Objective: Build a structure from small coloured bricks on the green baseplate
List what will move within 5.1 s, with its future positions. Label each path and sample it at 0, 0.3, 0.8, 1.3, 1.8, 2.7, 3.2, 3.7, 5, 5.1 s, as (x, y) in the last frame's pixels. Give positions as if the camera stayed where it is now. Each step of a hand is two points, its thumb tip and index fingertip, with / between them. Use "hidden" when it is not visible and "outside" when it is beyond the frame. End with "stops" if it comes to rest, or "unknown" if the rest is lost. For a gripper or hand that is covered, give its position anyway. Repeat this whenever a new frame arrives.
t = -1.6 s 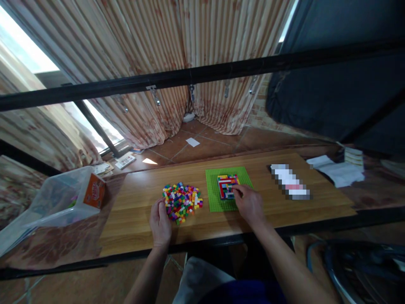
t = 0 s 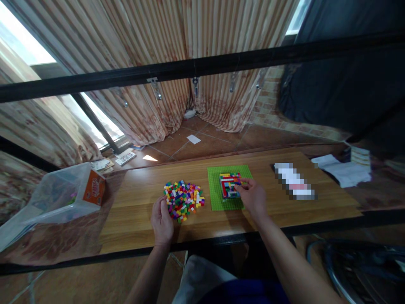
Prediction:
small red brick: hidden hidden (200, 204) (215, 200) (243, 185) (238, 184) stops
right hand: (236, 184)/(239, 181) (233, 190)/(233, 186) (202, 205)/(200, 205) (218, 202)/(215, 200) (244, 187)/(239, 185) (242, 188)/(234, 184) (241, 187)/(235, 182) (240, 184)/(235, 180) (239, 185)/(238, 178) (239, 185)/(239, 178)

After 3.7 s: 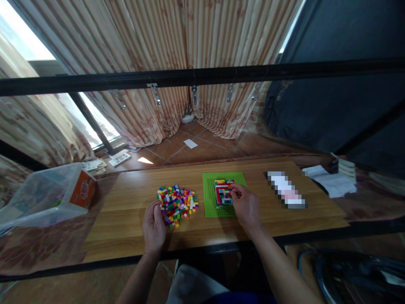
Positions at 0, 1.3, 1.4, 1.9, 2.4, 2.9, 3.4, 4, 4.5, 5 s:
long white brick: hidden hidden hidden hidden (194, 206) (194, 206) (195, 207) (198, 211) (206, 236) (231, 230)
small magenta brick: hidden hidden hidden hidden hidden hidden hidden hidden (197, 235) (208, 234)
left hand: (158, 207)/(163, 204) (158, 208)/(163, 204) (159, 208)/(163, 204) (159, 208)/(164, 203) (159, 208)/(165, 205) (160, 208)/(166, 205) (160, 208)/(165, 205) (173, 222)/(170, 210) (205, 234)/(207, 242) (214, 235)/(212, 245)
right hand: (234, 191)/(229, 187) (233, 192)/(232, 185) (233, 192)/(233, 185) (233, 192)/(233, 185) (205, 212)/(199, 208) (197, 211)/(193, 206) (197, 213)/(194, 202) (197, 213)/(197, 213) (205, 243)/(205, 239) (235, 235)/(229, 227)

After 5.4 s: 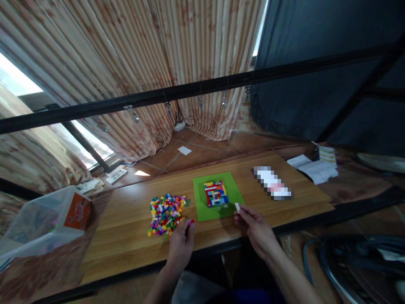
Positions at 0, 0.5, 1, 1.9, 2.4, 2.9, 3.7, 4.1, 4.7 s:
long white brick: (238, 207) (237, 204) (234, 202) (225, 198) (222, 199) (223, 199) hidden hidden hidden
right hand: (240, 210)/(238, 206) (241, 207)/(240, 201) (238, 202)/(235, 201) (224, 199)/(225, 202) (222, 196)/(224, 202) (221, 198)/(226, 202) (192, 224)/(192, 224) (194, 225)/(196, 224) (195, 226)/(196, 227)

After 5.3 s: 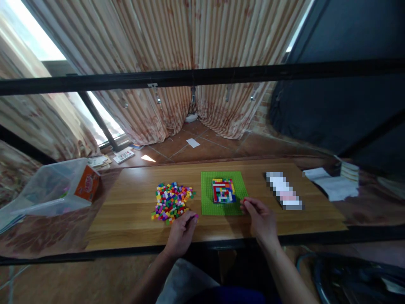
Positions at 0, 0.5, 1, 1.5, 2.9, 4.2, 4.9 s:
small magenta brick: (244, 202) (233, 190) (232, 190) (233, 193) (239, 199) (233, 191) hidden
right hand: (245, 201)/(244, 199) (234, 192)/(231, 190) (233, 191)/(231, 189) (232, 192)/(234, 187) (240, 198)/(240, 199) (234, 189)/(233, 191) (237, 190)/(236, 191)

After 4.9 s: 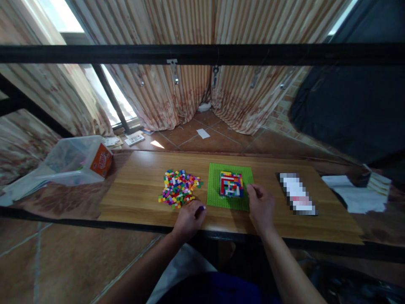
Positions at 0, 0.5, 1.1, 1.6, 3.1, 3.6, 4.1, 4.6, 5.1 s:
small purple brick: (204, 208) (203, 209) (206, 207) (249, 197) (240, 188) (240, 189) hidden hidden hidden
small pale pink brick: hidden hidden hidden (206, 208) (207, 208) (206, 209) (206, 210) (206, 208) (246, 197)
right hand: (247, 185)/(245, 186) (204, 211)/(202, 210) (208, 207)/(204, 210) (248, 197)/(246, 197) (242, 188)/(243, 187) (239, 187)/(241, 188) (231, 206)/(228, 204) (208, 210)/(205, 212) (247, 198)/(244, 197)

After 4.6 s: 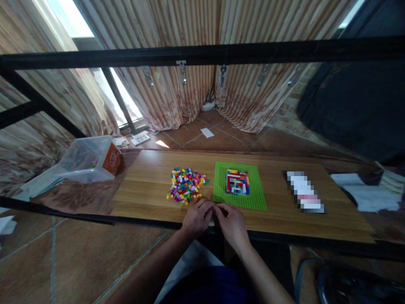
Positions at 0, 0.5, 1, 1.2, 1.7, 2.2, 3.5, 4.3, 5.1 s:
small pale pink brick: (213, 205) (252, 194) (248, 186) (247, 186) (250, 185) (248, 186) hidden hidden hidden
small yellow brick: hidden (213, 208) (212, 206) (212, 207) (213, 206) (213, 207) (219, 205) (248, 187) (247, 186)
right hand: (215, 207)/(212, 209) (253, 195)/(251, 195) (249, 186)/(248, 187) (248, 187)/(247, 187) (253, 185)/(249, 186) (249, 184)/(247, 186) (220, 207)/(217, 206) (250, 190)/(247, 188) (249, 189)/(249, 187)

